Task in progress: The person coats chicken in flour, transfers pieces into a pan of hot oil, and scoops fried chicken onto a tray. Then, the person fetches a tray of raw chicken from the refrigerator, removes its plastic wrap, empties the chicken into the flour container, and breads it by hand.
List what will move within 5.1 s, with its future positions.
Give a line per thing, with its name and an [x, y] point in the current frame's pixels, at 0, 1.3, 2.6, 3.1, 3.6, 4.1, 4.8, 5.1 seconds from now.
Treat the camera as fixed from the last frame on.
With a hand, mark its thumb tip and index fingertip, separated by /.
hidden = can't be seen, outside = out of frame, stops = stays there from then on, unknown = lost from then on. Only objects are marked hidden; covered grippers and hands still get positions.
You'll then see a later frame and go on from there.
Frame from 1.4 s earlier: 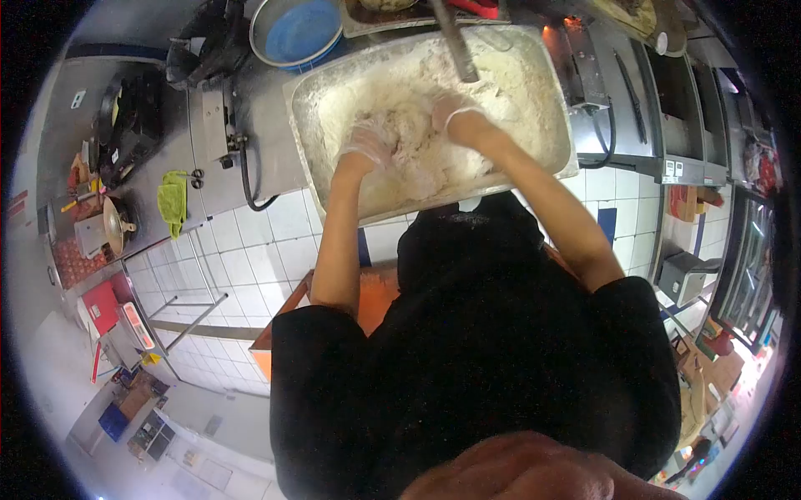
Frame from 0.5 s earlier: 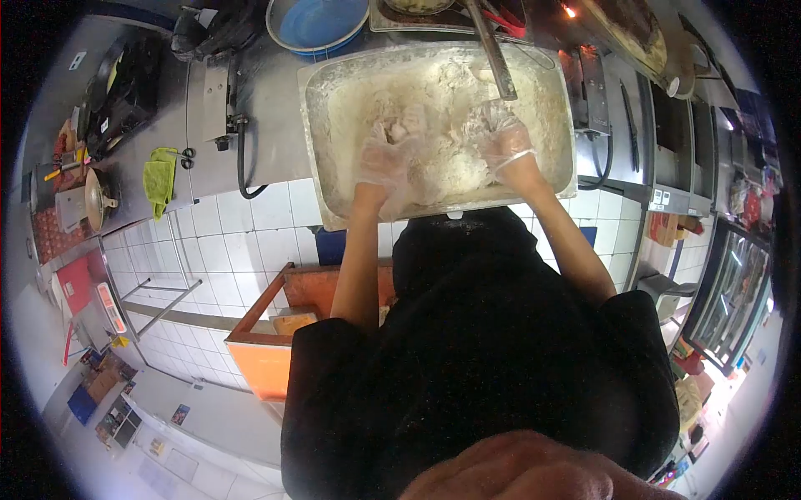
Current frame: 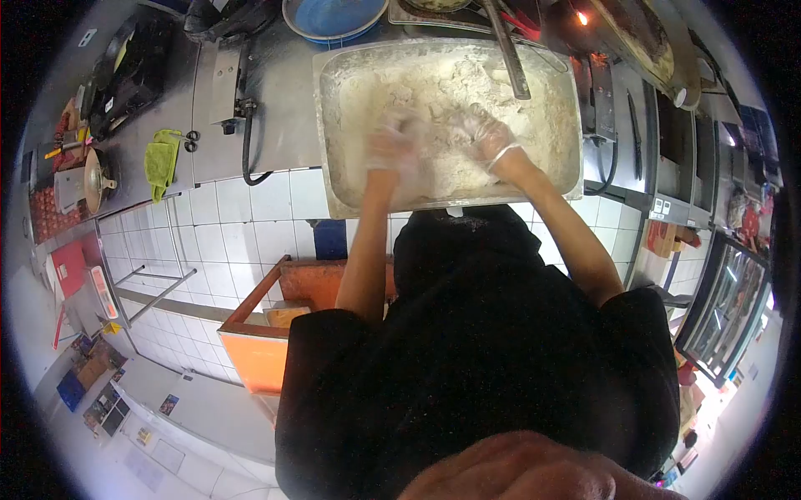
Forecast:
bunch of flour-coated chicken pieces: [461, 127] [459, 96] hidden hidden hidden hidden hidden hidden
bunch of flour-coated chicken pieces: hidden hidden hidden [468, 136] [522, 142] [496, 128] [499, 110] [529, 122]
left hand: [428, 130]/[413, 122] [412, 155]/[395, 140] [438, 177]/[408, 153] [476, 162]/[467, 119] [449, 108]/[454, 95] [486, 122]/[484, 102] [471, 78]/[452, 69] [490, 101]/[465, 70]
right hand: [458, 142]/[455, 111] [450, 93]/[455, 70] [634, 0]/outside [465, 149]/[461, 130] [536, 147]/[537, 131] [500, 139]/[508, 133] [496, 135]/[503, 132] [515, 143]/[521, 142]

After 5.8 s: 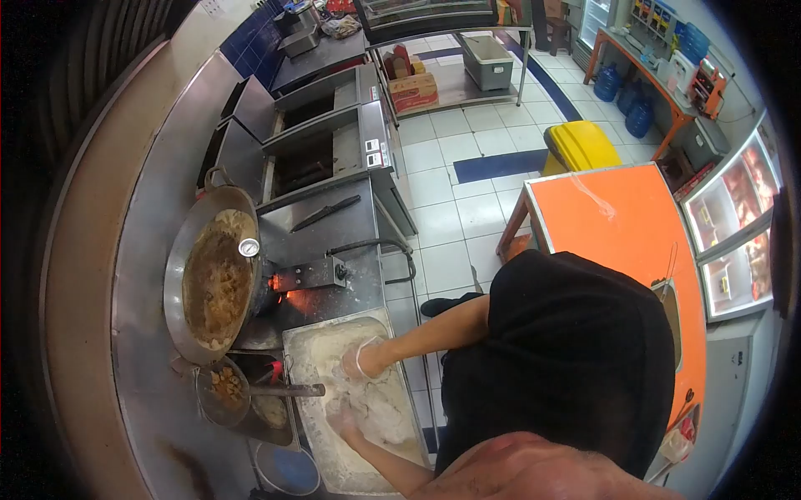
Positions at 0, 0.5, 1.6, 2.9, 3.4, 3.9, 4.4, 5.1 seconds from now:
bunch of flour-coated chicken pieces: [340, 372] [346, 377] [346, 397] [327, 378] [310, 374] [340, 369] [335, 364] [322, 360]
left hand: [346, 397]/[339, 396] [333, 417]/[333, 409] [346, 411]/[342, 414] [352, 399]/[346, 393] [315, 387]/[312, 370] [352, 374]/[335, 377] [331, 382]/[320, 382] [356, 406]/[344, 405]
right hand: [357, 376]/[358, 368] [355, 389]/[353, 380] [363, 401]/[359, 393] [328, 370]/[317, 364] [297, 379]/[285, 376] [335, 368]/[328, 370] [339, 364]/[313, 366] [324, 364]/[305, 360]

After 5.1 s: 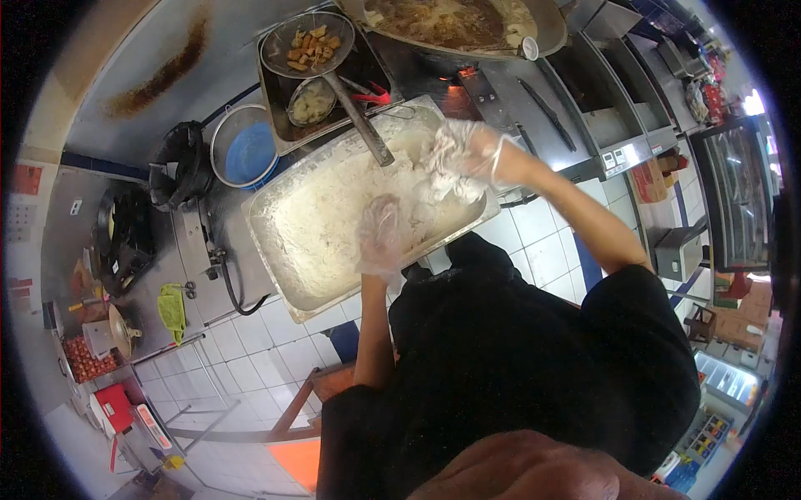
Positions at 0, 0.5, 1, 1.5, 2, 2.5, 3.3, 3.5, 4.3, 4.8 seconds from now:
bunch of flour-coated chicken pieces: [451, 165] outside outside hidden hidden hidden hidden hidden hidden hidden
bunch of flour-coated chicken pieces: hidden hidden hidden hidden hidden [418, 192] [422, 194] [437, 191] [374, 214] [375, 215]
left hand: [392, 215]/[385, 199] [395, 233]/[366, 216] [403, 226]/[368, 207] [351, 215]/[344, 212] [334, 241]/[317, 232] [324, 261]/[323, 243] [399, 214]/[396, 193] [393, 235]/[393, 207] [348, 200]/[364, 195] [330, 258]/[332, 232]
right hand: [448, 170]/[439, 142] outside outside [481, 26]/[469, 15] [414, 186]/[418, 166] [416, 196]/[418, 180] [427, 206]/[426, 192] [444, 189]/[441, 176] [371, 228]/[363, 201] [371, 217]/[373, 198]

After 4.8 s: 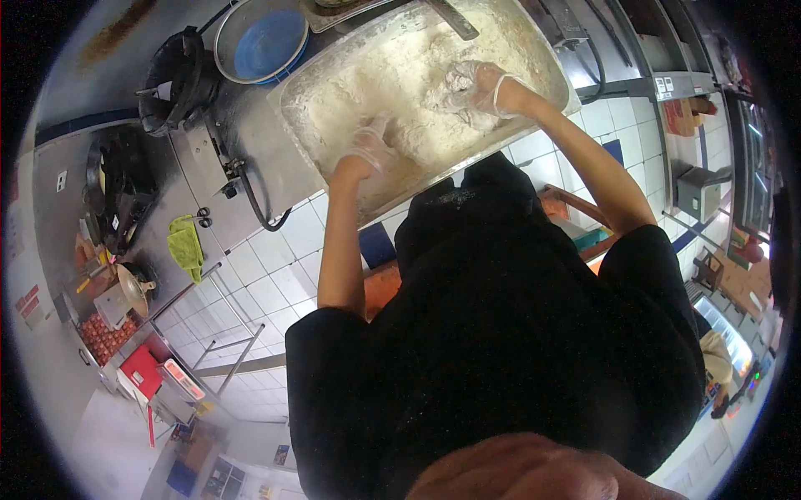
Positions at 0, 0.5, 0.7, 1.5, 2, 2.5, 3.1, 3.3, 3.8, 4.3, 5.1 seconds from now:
bunch of flour-coated chicken pieces: [456, 92] [446, 87] [440, 83] [461, 73] [418, 91] [442, 84] outside hidden hidden hidden hidden
left hand: [390, 146]/[387, 116] [381, 124]/[374, 112] [369, 115]/[352, 95] [414, 155]/[403, 154] [413, 104]/[406, 85] [405, 102]/[395, 84] [407, 151]/[385, 134] [425, 145]/[403, 132] [449, 127]/[397, 113] [432, 144]/[421, 147] [412, 121]/[401, 107]
right hand: [453, 95]/[450, 74] [453, 94]/[456, 79] [433, 103]/[417, 73] [449, 97]/[464, 95] [437, 118]/[444, 99] [438, 108]/[449, 103] outside unknown

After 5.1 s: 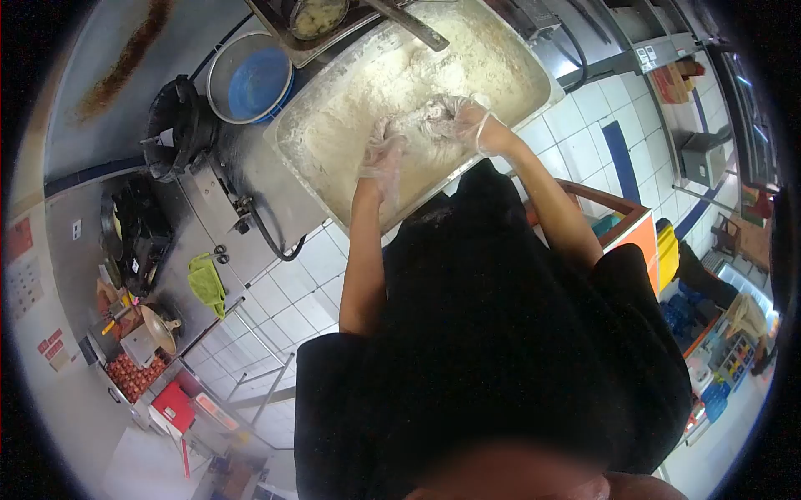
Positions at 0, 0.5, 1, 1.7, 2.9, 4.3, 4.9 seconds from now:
bunch of flour-coated chicken pieces: [436, 120] [477, 93] [449, 108] [454, 107] [454, 104] [434, 99] [467, 76]
left hand: [408, 134]/[396, 122] [424, 149]/[420, 120] [426, 127]/[410, 95] [422, 93]/[399, 82] [411, 89]/[414, 93] [409, 111]/[406, 88] [405, 151]/[391, 116]
right hand: [436, 130]/[428, 114] [476, 99]/[474, 82] [445, 116]/[447, 103] [448, 124]/[463, 121] [455, 129]/[464, 121] [429, 105]/[428, 83] [458, 87]/[451, 67]

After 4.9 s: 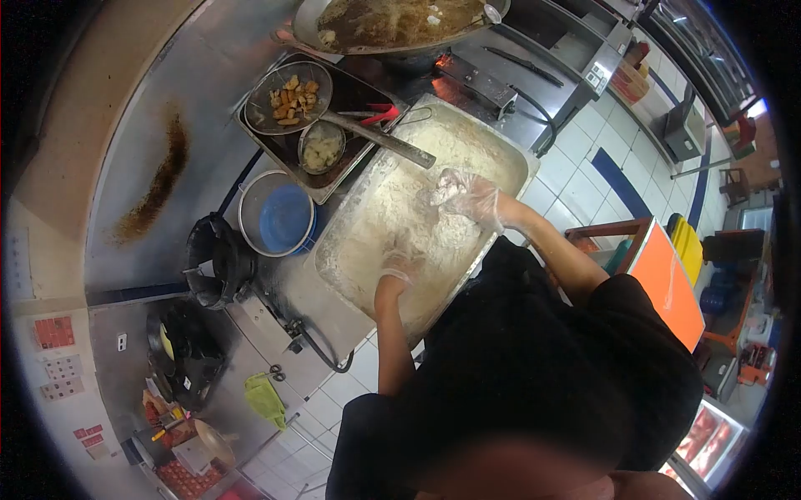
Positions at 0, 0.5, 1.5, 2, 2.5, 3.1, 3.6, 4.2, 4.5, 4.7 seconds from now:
bunch of flour-coated chicken pieces: [449, 192] [435, 51] hidden hidden hidden hidden hidden hidden hidden hidden
bunch of flour-coated chicken pieces: hidden hidden hidden hidden [449, 174] [416, 216] [468, 178] [472, 176] stops
right hand: [445, 206]/[436, 187] [436, 16]/[403, 8] unknown

